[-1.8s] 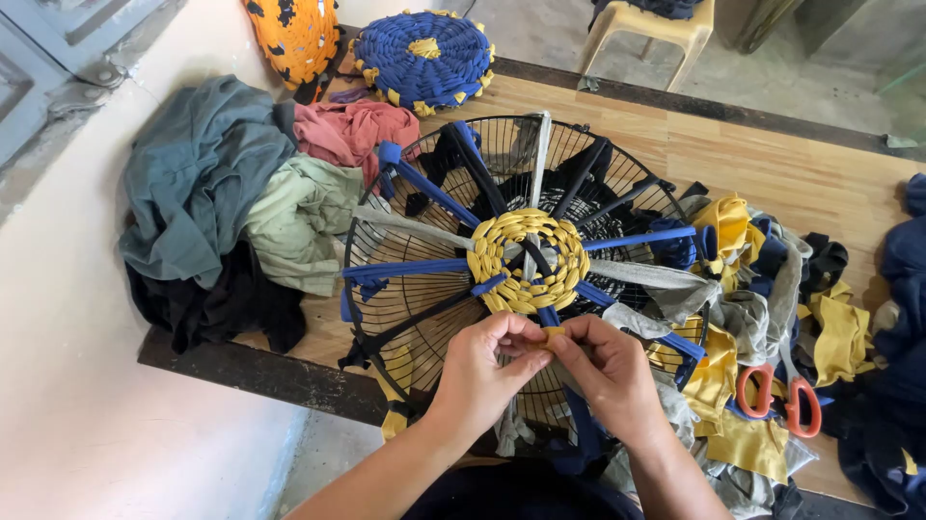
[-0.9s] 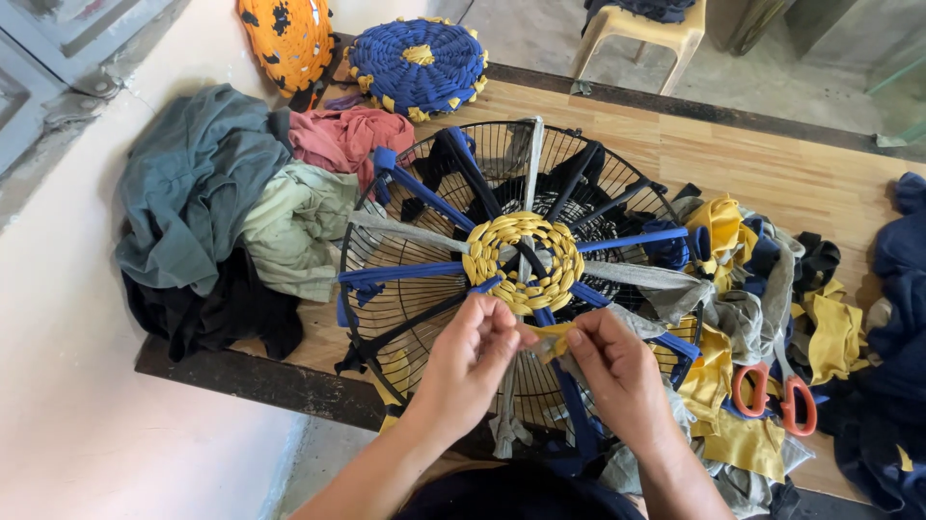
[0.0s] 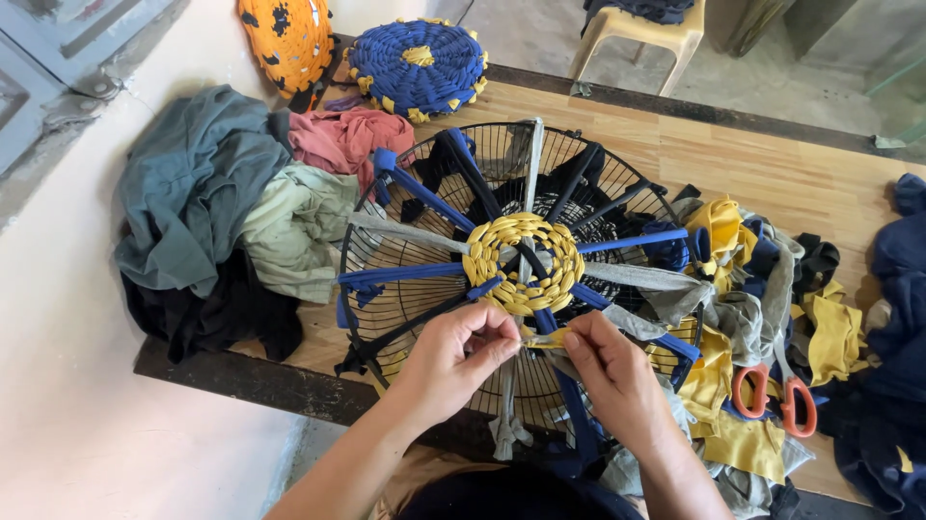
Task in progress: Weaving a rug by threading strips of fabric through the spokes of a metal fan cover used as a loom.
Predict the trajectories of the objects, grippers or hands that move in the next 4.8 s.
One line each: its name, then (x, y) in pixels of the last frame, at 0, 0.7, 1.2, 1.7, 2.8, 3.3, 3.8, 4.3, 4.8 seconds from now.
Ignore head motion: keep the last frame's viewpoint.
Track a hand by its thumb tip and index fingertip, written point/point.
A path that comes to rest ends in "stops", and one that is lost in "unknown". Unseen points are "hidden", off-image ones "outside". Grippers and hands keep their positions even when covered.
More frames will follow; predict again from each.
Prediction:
long grey fabric strip: (564, 364) (555, 354) (541, 345) (551, 349) (619, 344) (662, 337) (596, 364) (616, 366) (628, 402)
yellow fabric strip: (553, 339) (558, 342) (556, 345) (558, 340) (508, 322) (520, 321) hidden hidden hidden
left hand: (517, 347)/(511, 345) (510, 352)/(532, 325) (529, 337)/(531, 335) (538, 346)/(539, 353) (505, 311)/(506, 309) (497, 308)/(507, 301) (571, 376)/(566, 347) (512, 329)/(492, 310) (548, 344)/(520, 325)
right hand: (570, 339)/(570, 339) (575, 337)/(565, 344) (572, 336)/(568, 345) (577, 333)/(575, 342) (704, 398)/(688, 376) (786, 352)/(802, 346) (608, 382)/(625, 370) (698, 416)/(688, 400) (680, 375)/(667, 369)

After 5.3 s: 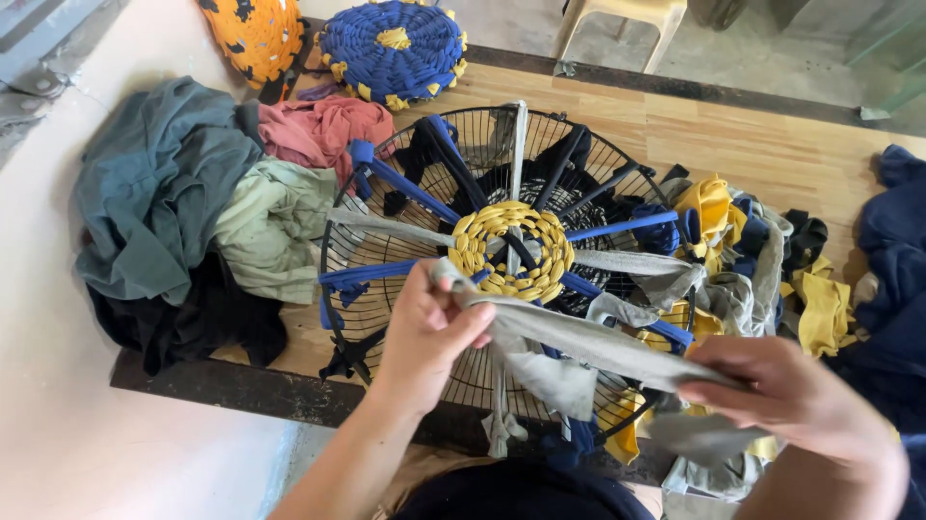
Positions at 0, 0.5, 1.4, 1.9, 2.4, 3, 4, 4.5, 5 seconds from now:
long grey fabric strip: (593, 345) (636, 333) (554, 379) (561, 380) (554, 381) (556, 386) (559, 371) (596, 381) (605, 365)
left hand: (488, 307)/(458, 295) (479, 319)/(448, 301) (548, 346)/(543, 323) (542, 363)/(553, 325) (546, 339)/(539, 333) (554, 337)/(544, 332) (567, 295)/(556, 289) (632, 309)/(615, 292) (601, 356)/(597, 326)
right hand: (692, 393)/(681, 380) (798, 324)/(790, 327) (564, 334)/(562, 324) (568, 329)/(569, 318) (566, 335)/(569, 330) (576, 336)/(572, 326) (590, 341)/(592, 329) (644, 321)/(645, 304) (659, 311)/(643, 304)

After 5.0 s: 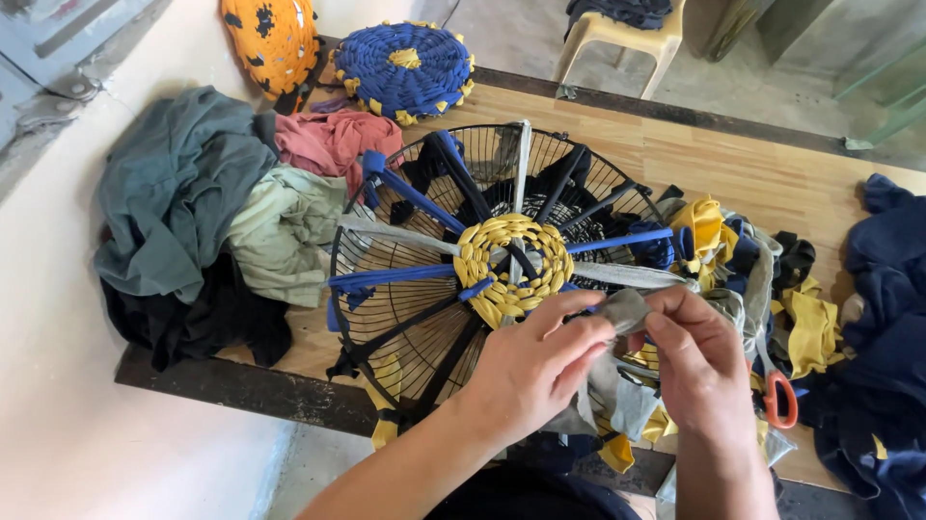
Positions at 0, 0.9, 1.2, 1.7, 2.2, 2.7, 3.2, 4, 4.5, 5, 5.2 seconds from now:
long grey fabric strip: (608, 368) (578, 383) (594, 371) (573, 384) (575, 384) (574, 386) (575, 379) (575, 368) (556, 384) (596, 339) (598, 341)
left hand: (604, 359)/(602, 330) (567, 356)/(563, 347) (567, 362)/(560, 350) (561, 346)/(557, 336) (554, 363)/(554, 353) (556, 369)/(553, 347) (557, 364)/(556, 343) (539, 360)/(556, 352) (538, 349)/(551, 340) (539, 358)/(557, 352) (548, 348)/(561, 342)
right hand: (660, 319)/(644, 313) (597, 345)/(596, 326) (644, 313)/(637, 308) (589, 352)/(586, 329) (633, 323)/(634, 314) (575, 360)/(576, 343) (593, 336)/(593, 329) (646, 301)/(643, 296) (578, 358)/(586, 336) (728, 289)/(726, 304) (711, 303)/(716, 309)

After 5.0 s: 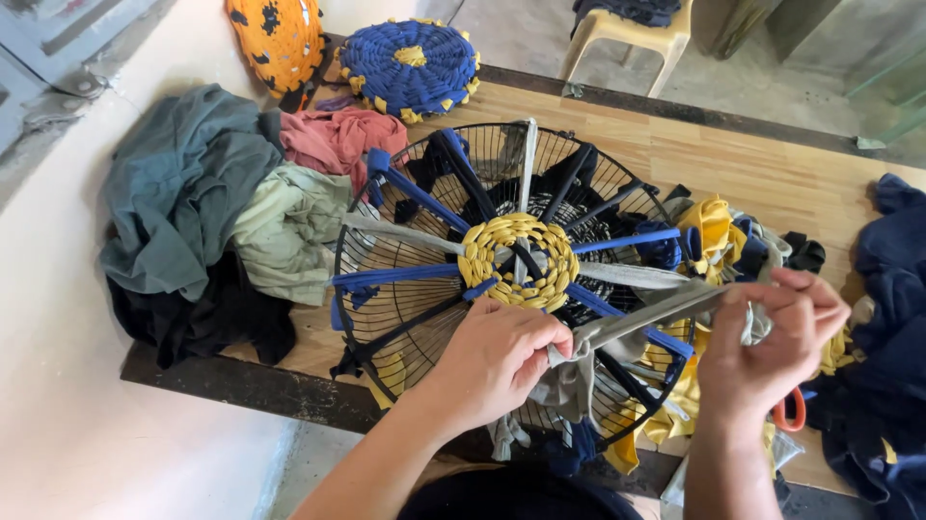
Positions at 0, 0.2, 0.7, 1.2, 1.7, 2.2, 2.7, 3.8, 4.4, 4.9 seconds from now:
long grey fabric strip: (600, 339) (602, 341) (574, 359) (535, 339) (597, 368) (648, 290) (613, 303) (709, 272) (668, 285) (648, 297)
left hand: (543, 358)/(562, 352) (552, 348)/(565, 342) (561, 346)/(527, 345) (450, 345)/(433, 353) (601, 345)/(603, 330) (549, 323)/(547, 317) (562, 325)/(561, 316) (564, 321)/(560, 308) (560, 320)/(556, 308) (541, 319)/(539, 314)
right hand: (732, 290)/(730, 305) (715, 304)/(720, 310) (596, 345)/(599, 334) (658, 316)/(661, 315) (629, 335)/(633, 333) (795, 213)/(798, 211) (687, 310)/(669, 296) (830, 249)/(799, 227) (749, 285)/(726, 289) (744, 248)/(743, 244)

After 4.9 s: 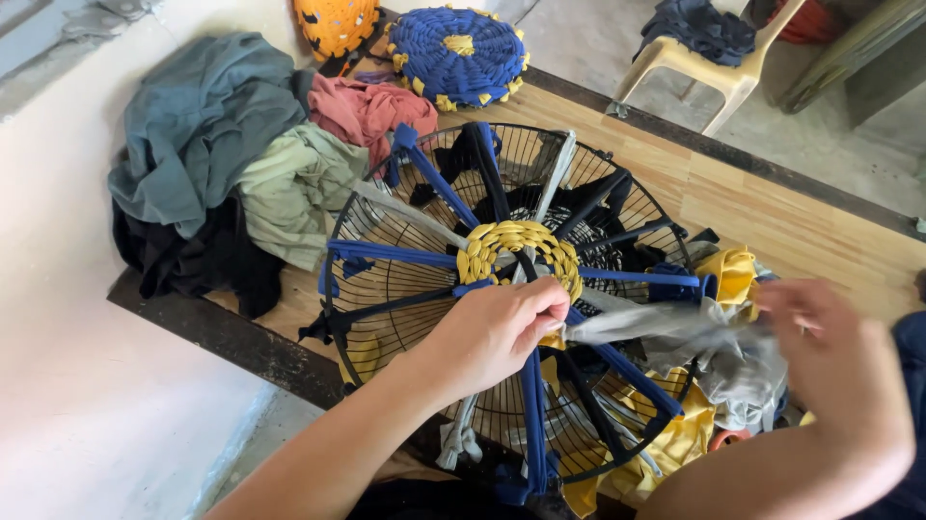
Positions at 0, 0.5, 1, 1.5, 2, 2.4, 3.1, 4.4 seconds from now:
black wire fan cover loom with woven rug: (517, 280) (517, 280) (517, 280) (517, 280) (517, 280) (513, 284) (529, 272) (544, 267)
long grey fabric strip: (666, 324) (622, 332) (642, 326) (658, 332) (680, 324) (659, 326) (627, 369) (616, 335)
yellow fabric strip: (553, 339) (570, 337) (571, 339) (572, 341) (563, 327) (538, 320) (538, 320) hidden
left hand: (549, 322)/(547, 316) (549, 339)/(547, 336) (577, 351)/(568, 356) (577, 356)/(560, 354) (558, 367)/(561, 304) (473, 412)/(449, 403) (497, 354)/(505, 302) (589, 353)/(577, 325)
right hand: (781, 293)/(781, 289) (647, 333)/(646, 338) (685, 324)/(684, 326) (722, 322)/(719, 323) (748, 304)/(746, 314) (717, 312)/(722, 316) (675, 407)/(671, 391) (622, 369)/(620, 352)

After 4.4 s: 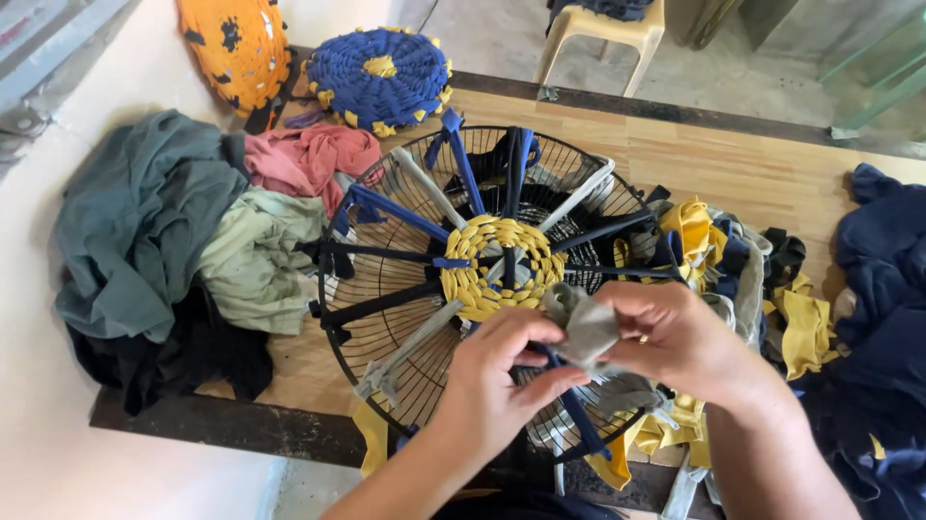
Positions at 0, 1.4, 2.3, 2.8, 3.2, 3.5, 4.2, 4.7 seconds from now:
long grey fabric strip: (587, 329) (545, 376) (507, 328) (578, 315) (582, 320) (564, 339) (531, 391) (567, 322)
left hand: (567, 356)/(548, 331) (529, 380)/(537, 350) (496, 383)/(501, 366) (452, 378)/(465, 341) (396, 354)/(423, 326) (526, 385)/(523, 330) (513, 405)/(523, 380) (471, 406)/(487, 363)
right hand: (601, 359)/(595, 342) (569, 361)/(562, 347) (543, 390)/(536, 360) (588, 335)/(587, 298) (590, 339)/(585, 303) (564, 359)/(566, 318) (539, 408)/(518, 339) (601, 338)/(576, 304)

